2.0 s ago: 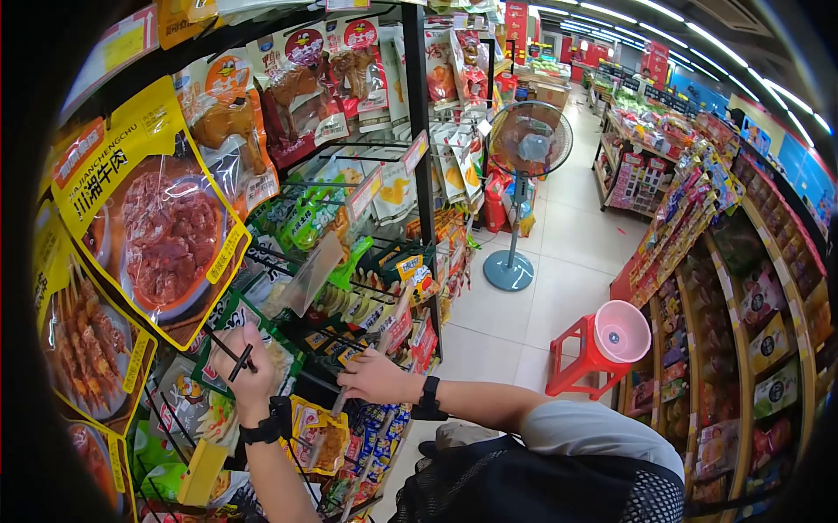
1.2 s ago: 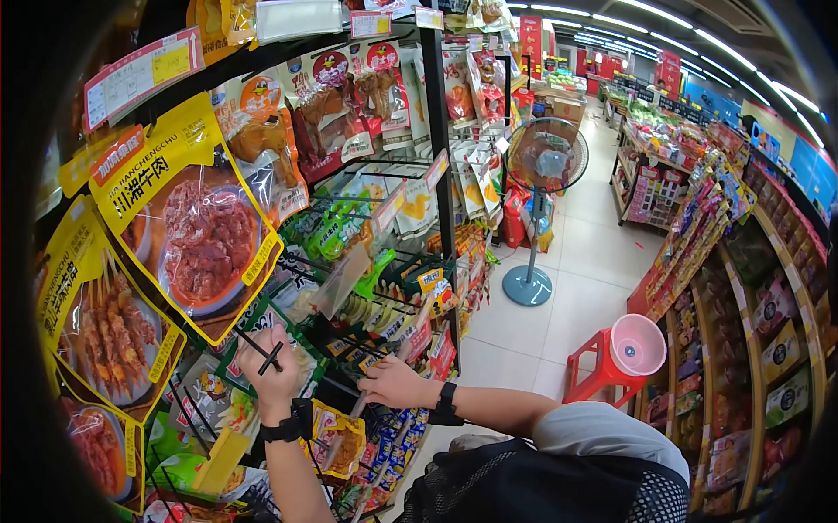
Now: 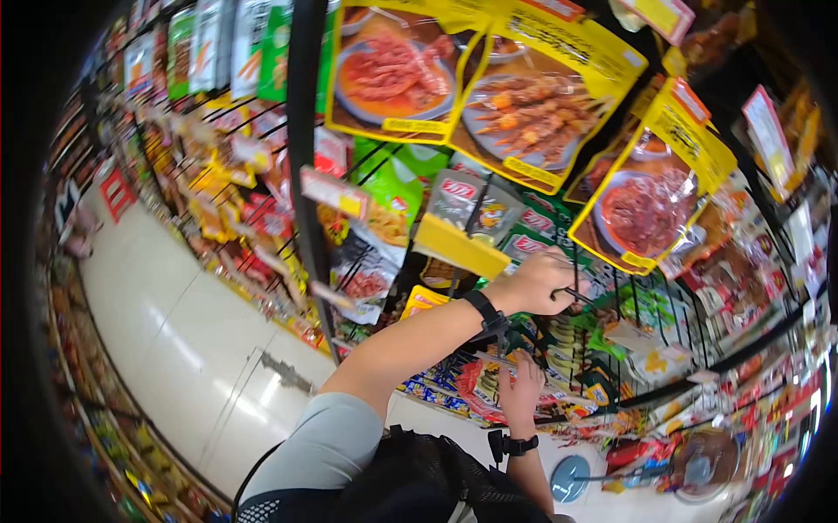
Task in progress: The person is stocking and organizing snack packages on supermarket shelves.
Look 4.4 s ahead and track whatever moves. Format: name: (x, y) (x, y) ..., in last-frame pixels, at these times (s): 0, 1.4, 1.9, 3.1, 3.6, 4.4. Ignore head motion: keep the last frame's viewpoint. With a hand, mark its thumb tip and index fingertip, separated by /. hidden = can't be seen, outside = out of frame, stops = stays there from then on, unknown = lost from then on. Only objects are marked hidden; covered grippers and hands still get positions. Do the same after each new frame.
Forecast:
left hand: (574, 291)/(576, 286) (288, 468)/(290, 459) (232, 441)/(239, 438) (149, 325)/(154, 328) (113, 273)/(119, 275) (92, 233)/(95, 236)
right hand: (507, 371)/(518, 355) (325, 450)/(317, 450) (245, 426)/(246, 427) (152, 282)/(153, 291) (120, 245)/(122, 252) (105, 218)/(107, 224)

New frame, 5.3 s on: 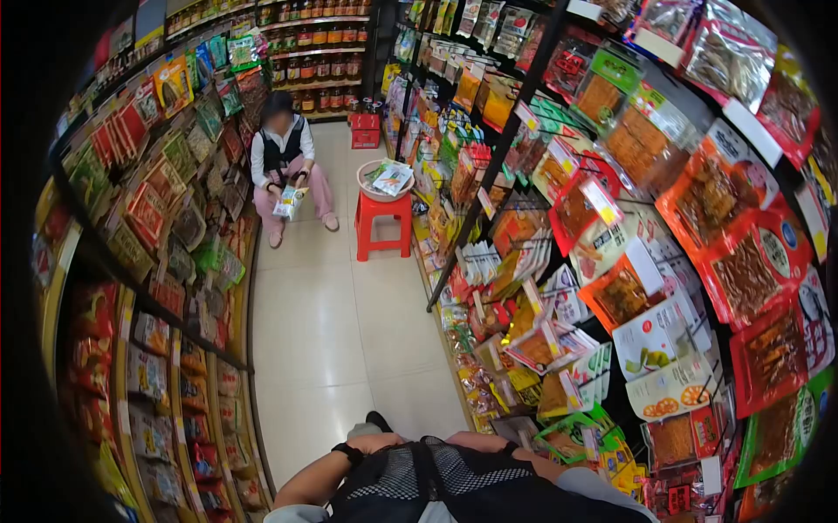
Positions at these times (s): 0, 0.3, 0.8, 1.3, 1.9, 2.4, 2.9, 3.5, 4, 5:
white Weilong spicy strip packet: (392, 177) (392, 177) (392, 177) (392, 177) (392, 177) (392, 177) (394, 176) (394, 183) (396, 165) (408, 211)
left hand: (404, 463)/(409, 460) (380, 411)/(385, 413) (362, 281)/(365, 290) (371, 236)/(376, 241) (363, 182)/(363, 188) (390, 171)/(386, 175) (388, 178)/(385, 182) (387, 177)/(379, 177) (395, 156)/(399, 159) (391, 175)/(398, 186)
right hand: (449, 454)/(440, 453) (426, 406)/(418, 407) (402, 298)/(400, 300) (409, 248)/(407, 258) (395, 197)/(393, 201) (416, 174)/(414, 179) (434, 185)/(431, 189) (409, 212)/(406, 218) (402, 217)/(398, 219) (395, 189)/(406, 194)

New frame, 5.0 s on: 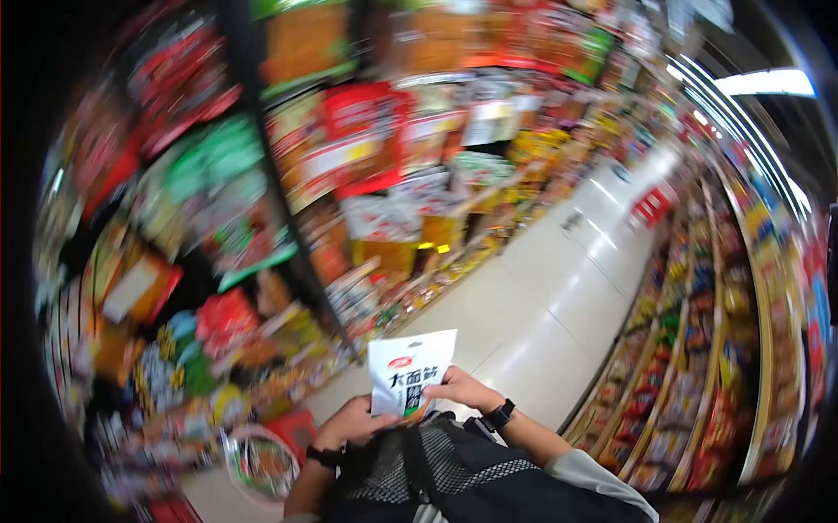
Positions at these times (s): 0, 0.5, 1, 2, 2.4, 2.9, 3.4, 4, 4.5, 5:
white Weilong spicy strip packet: (410, 377) (528, 361) (564, 329) (595, 240) (624, 234) (641, 229) (641, 200) (648, 185) (653, 183) (656, 158)
left hand: (396, 420)/(400, 403) (534, 375)/(532, 368) (566, 324)/(563, 325) (602, 233)/(600, 236) (633, 216)/(629, 221) (651, 206)/(649, 208) (645, 180)/(643, 182) (654, 169)/(650, 169) (656, 169)/(653, 169) (653, 146)/(653, 149)
right hand: (427, 394)/(414, 381) (552, 375)/(544, 365) (578, 331)/(571, 327) (610, 236)/(604, 238) (636, 232)/(630, 233) (645, 228)/(642, 231) (646, 200)/(644, 203) (655, 184)/(653, 187) (662, 178)/(660, 182) (661, 155)/(659, 157)

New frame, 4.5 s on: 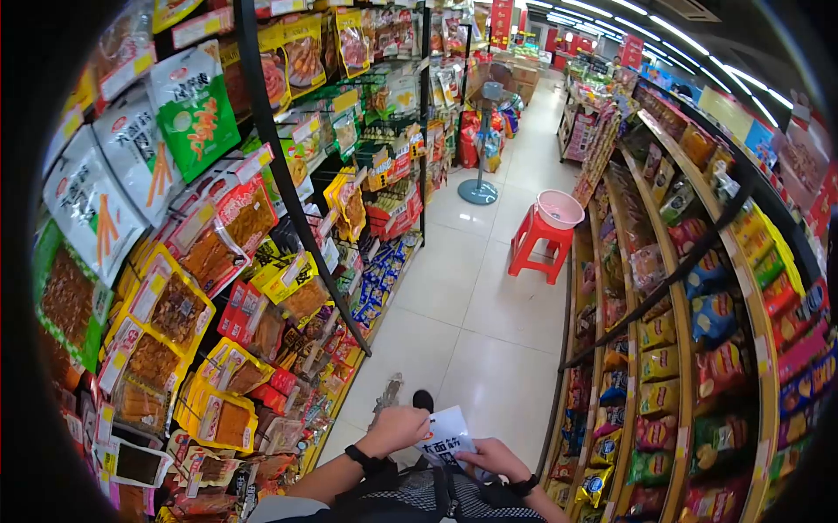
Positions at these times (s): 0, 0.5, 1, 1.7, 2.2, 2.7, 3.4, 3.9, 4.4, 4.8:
white Weilong spicy strip packet: (446, 441) (456, 285) (453, 237) (435, 248) (350, 237) (285, 296) (270, 349) (269, 327) (265, 278) (248, 265)
left hand: (431, 423)/(419, 420) (433, 259)/(437, 266) (429, 221)/(435, 225) (407, 239)/(410, 238) (388, 271)/(388, 269) (337, 349)/(347, 335) (348, 387)/(346, 376) (285, 362)/(282, 357) (221, 286)/(195, 285) (208, 242)/(193, 216)
right hand: (458, 453)/(460, 449) (472, 278)/(469, 285) (464, 222)/(459, 232) (435, 223)/(433, 235) (365, 206)/(353, 215) (311, 276)/(297, 283) (298, 322)/(287, 336) (305, 278)/(293, 293) (297, 239)/(286, 253) (278, 227)/(273, 239)

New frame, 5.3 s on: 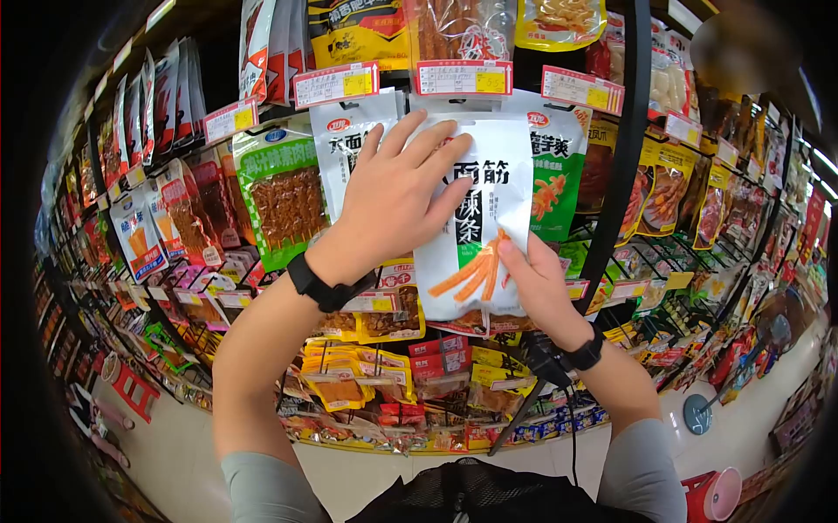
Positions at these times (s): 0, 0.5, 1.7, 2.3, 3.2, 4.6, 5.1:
white Weilong spicy strip packet: (471, 220) (469, 191) (456, 173) (456, 173) hidden hidden hidden
left hand: (458, 183)/(463, 142) (471, 143)/(470, 101) (474, 478)/(473, 474) (567, 509)/(559, 508) (682, 472)/(673, 473) (757, 317)/(749, 309) (750, 310)/(746, 307)
right hand: (505, 242)/(491, 227) (500, 208)/(484, 191) (511, 495)/(512, 494) outside (682, 497)/(676, 502) (749, 420)/(744, 427) (753, 403)/(749, 409)

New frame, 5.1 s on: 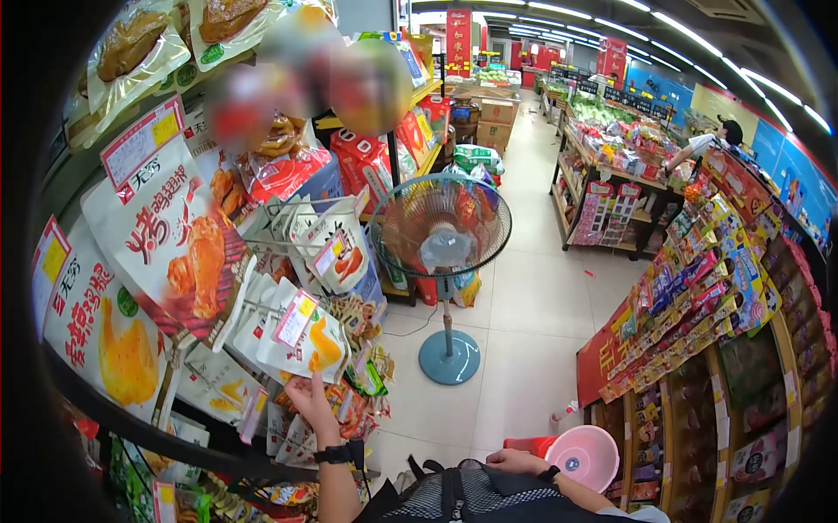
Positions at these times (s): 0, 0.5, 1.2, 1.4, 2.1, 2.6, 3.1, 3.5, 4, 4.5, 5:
white and yellow chicken wing packet: (306, 339) (312, 342) (325, 378) (353, 379) (415, 372) (418, 366) (378, 371) (294, 371) (275, 376) stops
left hand: (315, 376)/(304, 374) (316, 362)/(316, 356) (315, 400)/(323, 397) (339, 395)/(342, 390) (407, 387)/(404, 382) (414, 392)/(413, 388) (312, 410)/(285, 403) unknown
right hand: (486, 467)/(489, 471) (469, 447)/(474, 451) (476, 412)/(485, 417) (472, 400)/(481, 406) (456, 386)/(438, 388) (450, 384)/(431, 380) (407, 353)/(382, 340) (338, 338)/(311, 325) (325, 352)/(301, 338) stops

